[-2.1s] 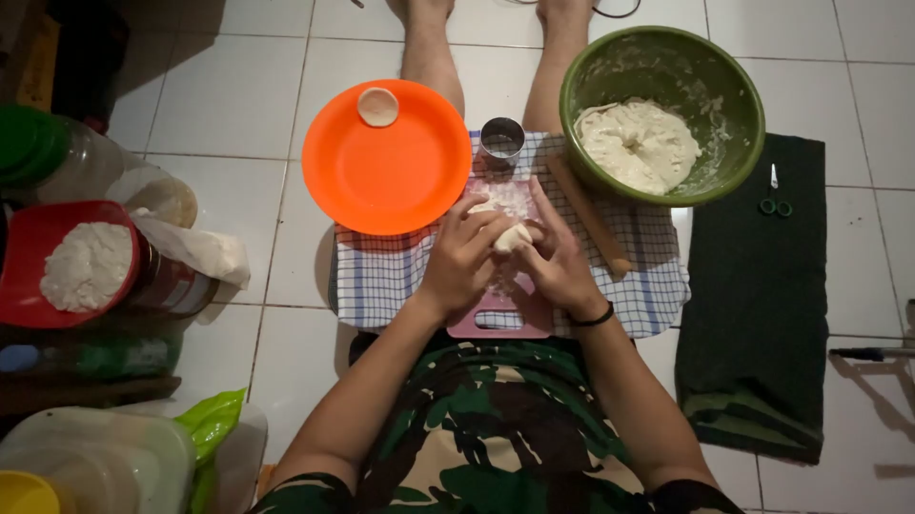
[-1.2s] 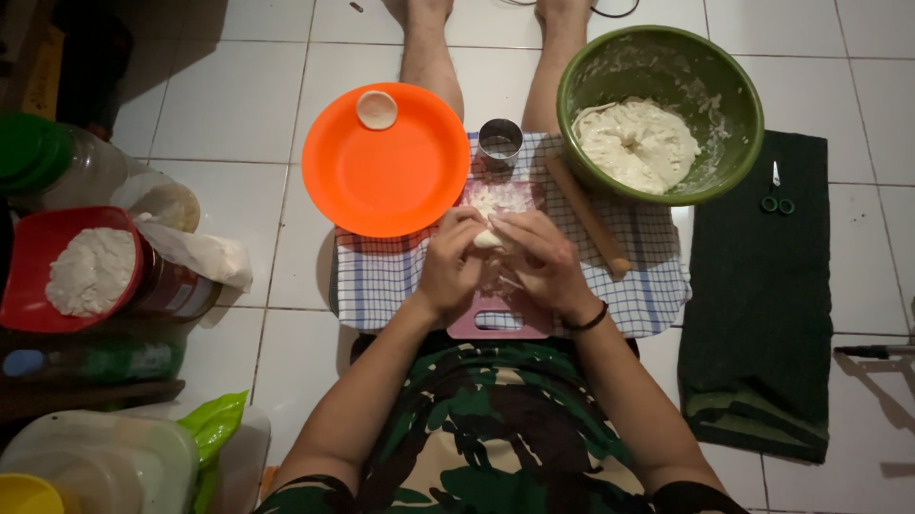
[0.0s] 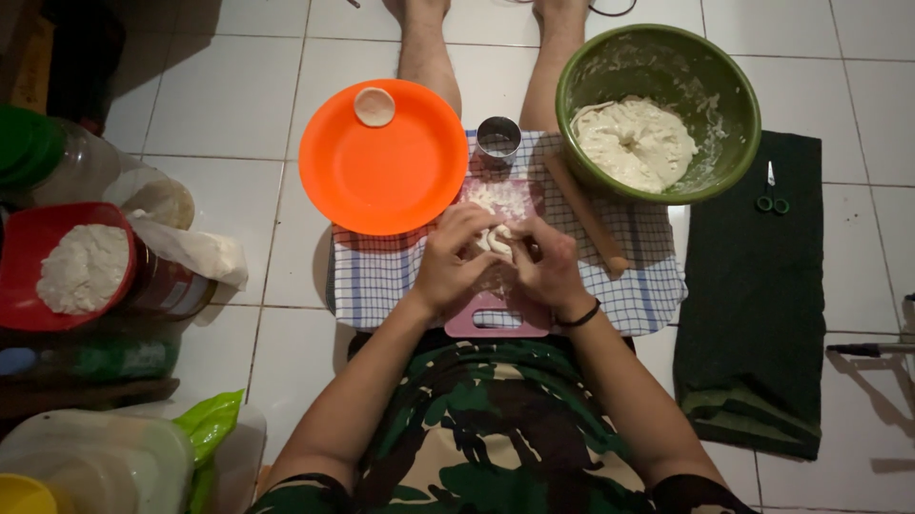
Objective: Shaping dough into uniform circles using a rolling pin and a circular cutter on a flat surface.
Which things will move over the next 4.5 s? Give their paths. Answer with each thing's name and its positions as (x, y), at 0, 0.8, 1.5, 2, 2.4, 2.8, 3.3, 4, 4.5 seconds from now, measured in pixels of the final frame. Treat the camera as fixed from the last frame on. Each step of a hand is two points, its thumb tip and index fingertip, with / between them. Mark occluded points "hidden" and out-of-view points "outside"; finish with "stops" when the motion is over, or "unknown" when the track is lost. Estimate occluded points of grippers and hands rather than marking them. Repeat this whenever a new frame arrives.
small piece of dough: (496, 240) (505, 234) (500, 236) (520, 217) (485, 209) (483, 211) (499, 233) stops
left hand: (511, 258)/(502, 220) (499, 237)/(497, 239) (508, 241)/(501, 231) (511, 247)/(499, 213) (478, 220)/(473, 200) (475, 218)/(473, 203) (510, 248)/(502, 215) (502, 254)/(498, 203) (511, 246)/(504, 222)
right hand: (509, 239)/(511, 233) (518, 239)/(506, 223) (492, 256)/(507, 200) (521, 219)/(521, 210) (490, 230)/(492, 215) (480, 228)/(486, 222) (509, 229)/(507, 192) (509, 237)/(500, 217) (511, 234)/(505, 223)

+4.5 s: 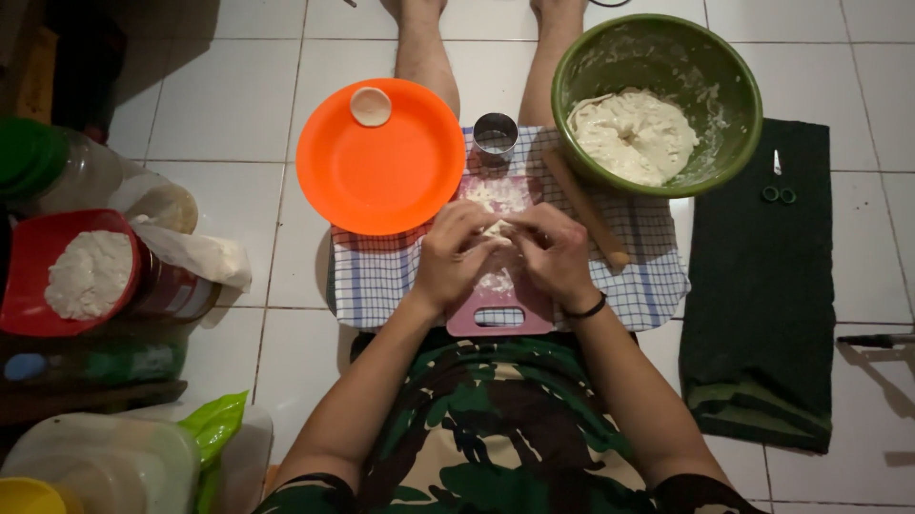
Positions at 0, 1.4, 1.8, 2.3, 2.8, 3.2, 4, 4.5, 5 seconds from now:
small piece of dough: (496, 231) (486, 224) (480, 212) (504, 219) (476, 219) (481, 223) (483, 228) (509, 214) (494, 227)
left hand: (509, 243)/(501, 218) (488, 229)/(492, 220) (484, 221)/(476, 198) (493, 237)/(499, 211) (489, 232)/(489, 214) (495, 234)/(495, 215) (499, 236)/(499, 210) (506, 239)/(494, 207) (490, 235)/(486, 225)
right hand: (509, 231)/(501, 220) (494, 243)/(493, 205) (485, 240)/(494, 211) (512, 221)/(512, 224) (489, 248)/(488, 208) (485, 256)/(485, 216) (484, 247)/(483, 223) (520, 215)/(538, 193) (492, 247)/(490, 210)

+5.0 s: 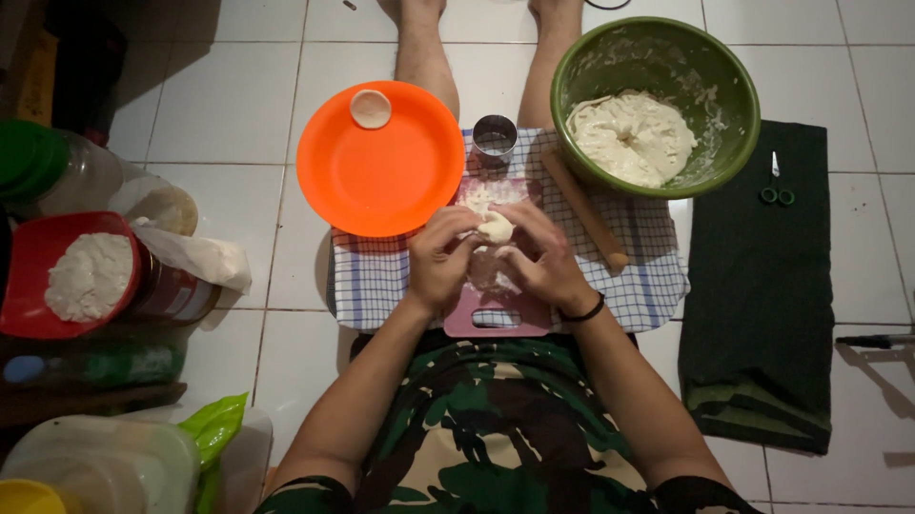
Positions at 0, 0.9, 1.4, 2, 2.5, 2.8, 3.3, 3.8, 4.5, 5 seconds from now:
small piece of dough: (495, 227) (509, 220) (507, 228) (506, 207) (500, 221) (496, 209) (510, 226) (520, 227) (506, 230) (497, 230)
left hand: (491, 236)/(486, 226) (500, 240)/(500, 211) (501, 235)/(505, 238) (508, 238)/(498, 200) (503, 234)/(502, 224) (494, 231)/(492, 217) (502, 235)/(508, 239) (514, 256)/(508, 219) (511, 252)/(499, 230) (500, 235)/(494, 222)
right hand: (492, 247)/(491, 210) (500, 241)/(509, 203) (507, 228)/(500, 220) (508, 233)/(505, 193) (508, 231)/(504, 219) (510, 229)/(505, 204) (515, 235)/(501, 209) (512, 232)/(506, 220) (509, 236)/(502, 225) (504, 255)/(507, 187)

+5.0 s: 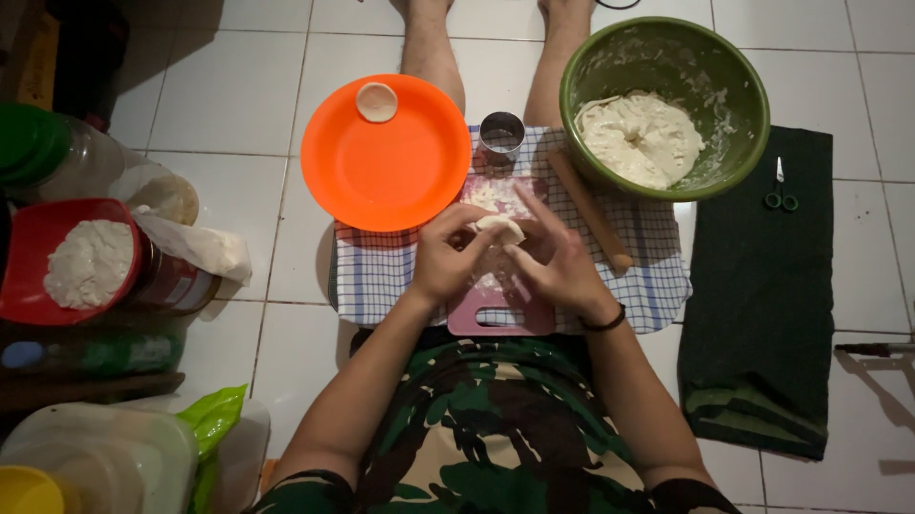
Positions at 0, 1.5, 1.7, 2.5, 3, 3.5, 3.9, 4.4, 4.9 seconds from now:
small piece of dough: (500, 227) (499, 229) (496, 212) (508, 221) (488, 213) (494, 221) (494, 212) (501, 216) (496, 223)
left hand: (503, 232)/(498, 220) (511, 246)/(506, 211) (501, 230)/(491, 197) (507, 241)/(498, 202) (494, 228)/(483, 199) (496, 225)/(490, 197) (485, 220)/(490, 200) (489, 224)/(490, 201) (500, 235)/(492, 209)
right hand: (507, 252)/(512, 185) (510, 227)/(502, 224) (504, 229)/(509, 187) (519, 229)/(526, 195) (493, 235)/(489, 208) (492, 239)/(499, 209) (506, 230)/(508, 202) (507, 226)/(506, 200) (503, 224)/(500, 216)

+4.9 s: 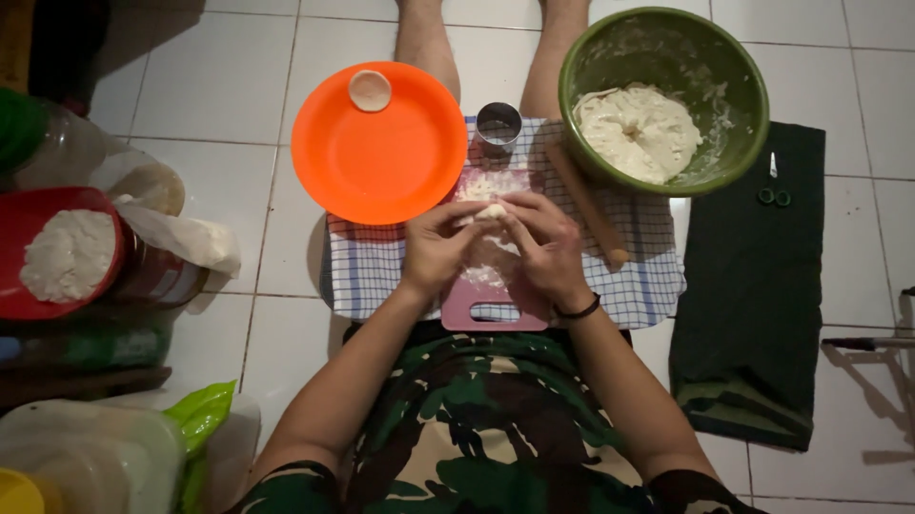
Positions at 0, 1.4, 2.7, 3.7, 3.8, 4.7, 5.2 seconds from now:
right hand: (499, 216)/(496, 207) (499, 227)/(509, 195) (498, 224)/(499, 215) (491, 235)/(496, 210) (485, 249)/(495, 196) (504, 238)/(504, 220) (498, 229)/(503, 219)

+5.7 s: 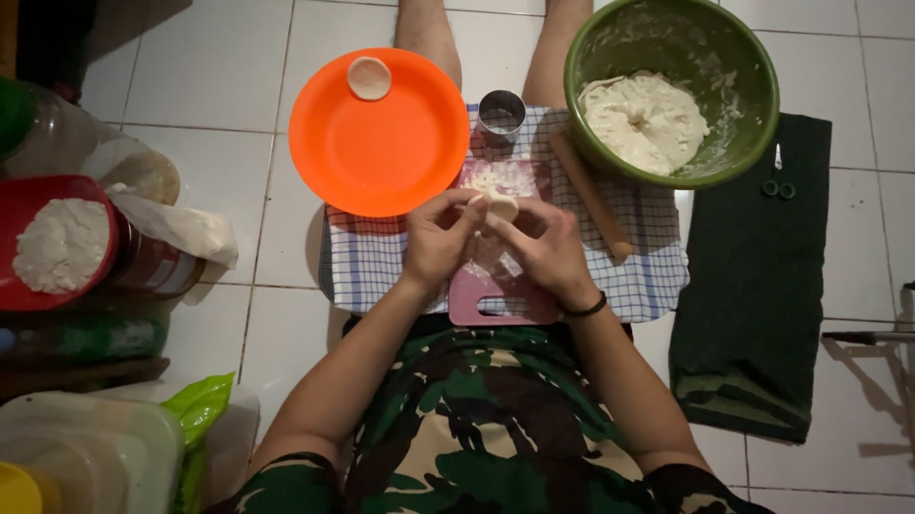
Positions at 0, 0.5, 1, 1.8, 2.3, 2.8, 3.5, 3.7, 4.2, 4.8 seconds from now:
small piece of dough: (499, 208) (502, 209) (494, 211) (498, 192) (459, 188) (455, 189) (460, 189) stops
left hand: (487, 204)/(489, 197) (488, 208)/(485, 194) (494, 210)/(493, 202) (482, 200)/(490, 195) (449, 184)/(451, 175) (443, 186)/(443, 174) (457, 188)/(454, 174) stops
right hand: (489, 225)/(495, 205) (496, 225)/(506, 193) (499, 228)/(505, 208) (509, 208)/(518, 169) (519, 206)/(504, 185) (516, 237)/(496, 216) (483, 268)/(471, 238) (491, 244)/(479, 208) (478, 274)/(465, 228) (499, 280)/(493, 234)

